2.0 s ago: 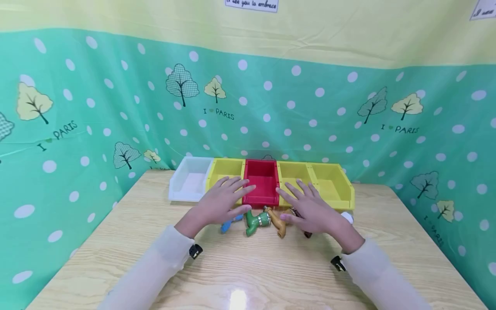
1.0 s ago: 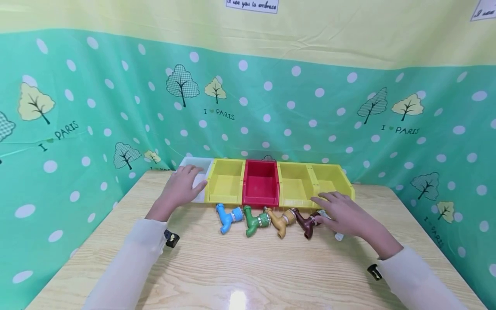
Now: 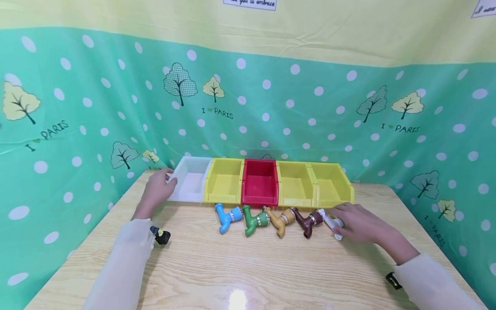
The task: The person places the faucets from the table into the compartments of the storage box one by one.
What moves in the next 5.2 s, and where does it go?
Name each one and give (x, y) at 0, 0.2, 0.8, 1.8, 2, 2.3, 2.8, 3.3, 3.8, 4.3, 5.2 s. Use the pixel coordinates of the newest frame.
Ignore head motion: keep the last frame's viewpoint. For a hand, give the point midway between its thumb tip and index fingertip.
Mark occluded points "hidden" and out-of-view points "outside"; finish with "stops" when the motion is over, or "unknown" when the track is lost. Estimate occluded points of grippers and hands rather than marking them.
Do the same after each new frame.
white plastic faucet: (334, 223) (334, 223) (334, 222) (332, 224) (333, 224) (334, 224) (335, 221) (336, 204) (334, 187) (328, 180) (321, 181)
right hand: (328, 223) (329, 225) (335, 235) (333, 241) (334, 241) (335, 243) (337, 242) (339, 222) (335, 204) (328, 195) (321, 197)

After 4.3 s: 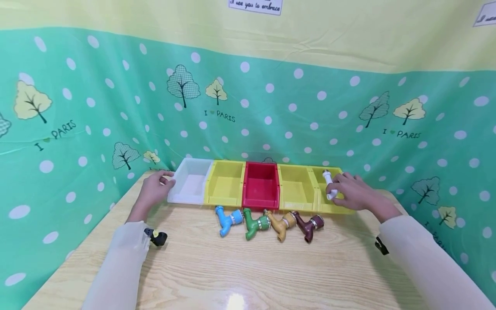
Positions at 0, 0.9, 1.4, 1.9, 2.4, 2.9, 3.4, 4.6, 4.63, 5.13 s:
white plastic faucet: (330, 184) (324, 185) (324, 189) (324, 192) (325, 193) stops
right hand: (329, 199) (322, 201) (322, 202) (322, 202) (321, 200) (325, 203) (320, 215) (304, 237) (304, 237) (302, 241)

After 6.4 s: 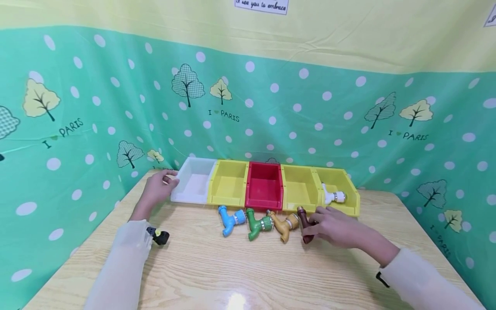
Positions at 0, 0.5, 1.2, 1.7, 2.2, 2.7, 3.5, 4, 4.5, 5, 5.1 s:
dark brown faucet: (306, 225) (306, 211) (299, 189) (292, 184) (291, 188) (292, 191) stops
right hand: (306, 237) (305, 222) (297, 201) (291, 194) (291, 195) (291, 197) (296, 193) (292, 207) (285, 228) (280, 237) (279, 238)

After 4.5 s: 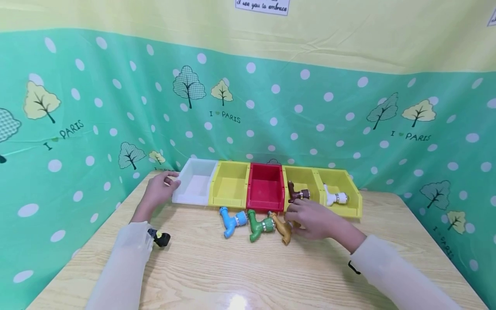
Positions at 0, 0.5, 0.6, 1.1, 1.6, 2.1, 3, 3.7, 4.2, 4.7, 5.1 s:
tan-orange faucet: (283, 228) (280, 228) (280, 228) (277, 229) (277, 229) (279, 227) (271, 202) (261, 183) (260, 185) (258, 188) (259, 190)
right hand: (287, 230) (282, 239) (281, 240) (276, 245) (277, 245) (281, 245) (271, 219) (258, 199) stops

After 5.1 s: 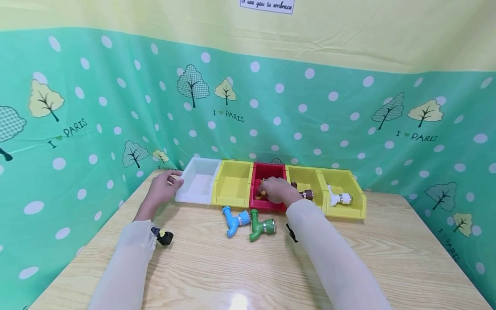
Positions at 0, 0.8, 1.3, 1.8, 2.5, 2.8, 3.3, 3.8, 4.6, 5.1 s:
right hand: (259, 198) (259, 197) (261, 199) (264, 207) (282, 210) (294, 201) (317, 182) (344, 178) (368, 188) (367, 197)

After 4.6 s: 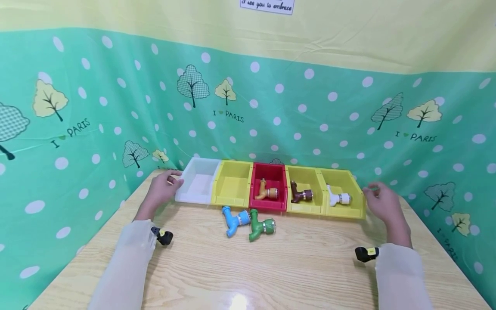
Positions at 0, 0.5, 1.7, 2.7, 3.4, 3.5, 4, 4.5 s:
left hand: (177, 177) (177, 177) (182, 181) (225, 224) (235, 233) (235, 233) (234, 236) (234, 230)
right hand: (367, 188) (366, 197) stops

